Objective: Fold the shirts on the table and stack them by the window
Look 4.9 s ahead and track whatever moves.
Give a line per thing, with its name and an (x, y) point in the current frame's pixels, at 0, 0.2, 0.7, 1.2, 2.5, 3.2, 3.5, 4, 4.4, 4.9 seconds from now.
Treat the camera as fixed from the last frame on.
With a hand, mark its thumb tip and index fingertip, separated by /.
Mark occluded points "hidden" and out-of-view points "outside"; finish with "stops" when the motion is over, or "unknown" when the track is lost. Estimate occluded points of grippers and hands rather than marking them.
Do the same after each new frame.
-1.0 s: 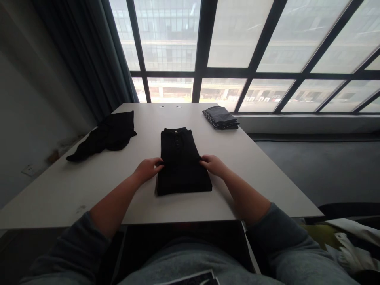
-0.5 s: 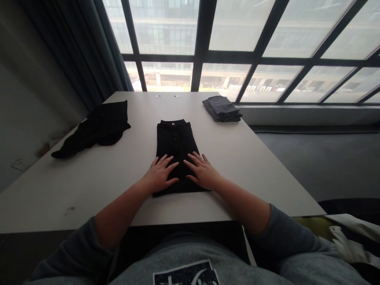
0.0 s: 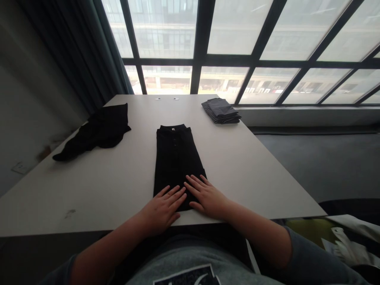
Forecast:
black polo shirt: (178, 166) (179, 166) (179, 172) (179, 172) (180, 175) (181, 176) (181, 171) (180, 172) (183, 184) (183, 165)
left hand: (178, 214)/(187, 196) (175, 224)/(187, 206) (162, 150)/(161, 142) (167, 129)/(160, 120) (154, 152)/(163, 149) (174, 156)/(174, 145) (164, 199)/(170, 187) (152, 195)/(164, 184) (152, 207)/(159, 205) (164, 149)/(163, 148)
right hand: (190, 202)/(184, 183) (191, 212)/(184, 189) (192, 149)/(190, 142) (186, 129)/(185, 125) (198, 151)/(190, 150) (184, 152)/(184, 142) (197, 191)/(189, 179) (213, 195)/(196, 185) (212, 206)/(208, 203) (202, 147)/(200, 147)

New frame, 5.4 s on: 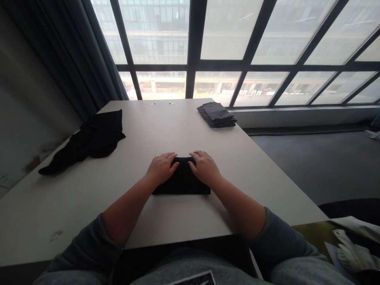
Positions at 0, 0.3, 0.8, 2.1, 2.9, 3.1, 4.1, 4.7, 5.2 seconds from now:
black polo shirt: (182, 177) (181, 178) (181, 179) (177, 177) (176, 180) (175, 182) (173, 186) (191, 155) (196, 74)
left hand: (176, 162)/(177, 155) (179, 167)/(179, 158) (175, 166)/(174, 160) (160, 156)/(160, 158) (158, 166)/(156, 168) (168, 165)/(168, 162) (166, 162)/(165, 170) (161, 163)/(160, 168) (160, 164)/(159, 167)
right hand: (190, 162)/(190, 154) (184, 169)/(184, 159) (185, 167)/(183, 160) (194, 163)/(193, 154) (190, 169)/(186, 167) (189, 173)/(185, 167) (191, 177)/(182, 168) (196, 132)/(189, 126) (209, 73)/(209, 66)

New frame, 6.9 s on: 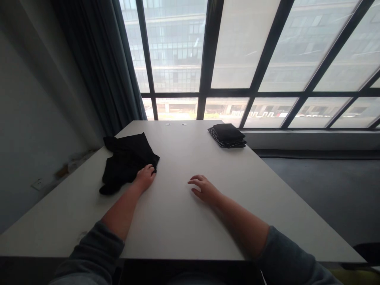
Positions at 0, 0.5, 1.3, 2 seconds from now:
black polo shirt: (129, 159) (161, 178) (172, 182) (174, 184)
left hand: (154, 173)/(156, 172) (153, 212)/(155, 200) (145, 211)/(146, 210) (156, 227)/(158, 211)
right hand: (193, 189)/(187, 184) (201, 193)/(195, 190) (229, 169)/(227, 163) (191, 213)/(182, 199)

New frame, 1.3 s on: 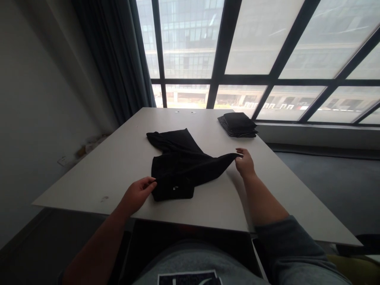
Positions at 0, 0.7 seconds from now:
left hand: (157, 183)/(157, 183) (165, 197)/(168, 186)
right hand: (236, 156)/(235, 150) (197, 190)/(189, 177)

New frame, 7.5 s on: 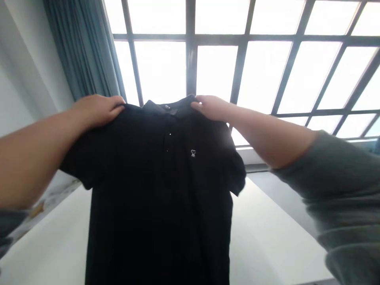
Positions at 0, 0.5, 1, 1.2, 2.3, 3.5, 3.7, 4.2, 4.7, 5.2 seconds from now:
black polo shirt: (160, 198) (150, 229) (149, 226) (147, 222) (141, 240) (120, 254) (114, 262) (138, 238) (154, 234) (151, 228)
left hand: (125, 105)/(118, 103) (132, 151)/(129, 149) (113, 154)/(112, 152) (103, 154)/(106, 152) (66, 160)/(75, 156) (98, 147)/(112, 136) (104, 162)/(123, 150) (130, 160)/(129, 156) (149, 156)/(141, 152) (219, 172)/(208, 163)
right hand: (187, 103)/(191, 103) (190, 148)/(193, 147) (199, 153)/(197, 148) (201, 151)/(200, 148) (217, 166)/(209, 163) (54, 178)/(79, 166) (35, 193)/(74, 172) (153, 174)/(151, 164) (217, 155)/(216, 156) (219, 154)/(214, 151)

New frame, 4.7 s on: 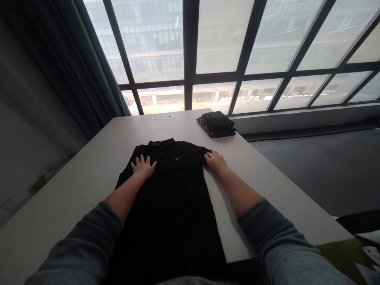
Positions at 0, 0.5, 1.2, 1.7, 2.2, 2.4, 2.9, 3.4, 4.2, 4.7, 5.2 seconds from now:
black polo shirt: (168, 204) (166, 202) (168, 198) (163, 203) (157, 213) (156, 216) (155, 227) (158, 223) stops
left hand: (158, 161)/(151, 156) (203, 171)/(198, 162) (212, 200)/(210, 184) (174, 234)/(182, 211) outside/(99, 270) outside/(88, 282) outside outside outside outside outside
right hand: (205, 156)/(206, 153) (206, 155)/(204, 150) (183, 170)/(176, 161) (179, 183)/(173, 171) outside/(188, 255) (227, 273)/(196, 257) (237, 264)/(223, 263) (238, 271)/(216, 268) (247, 275)/(220, 270) (251, 275)/(217, 269) (155, 190)/(148, 189)

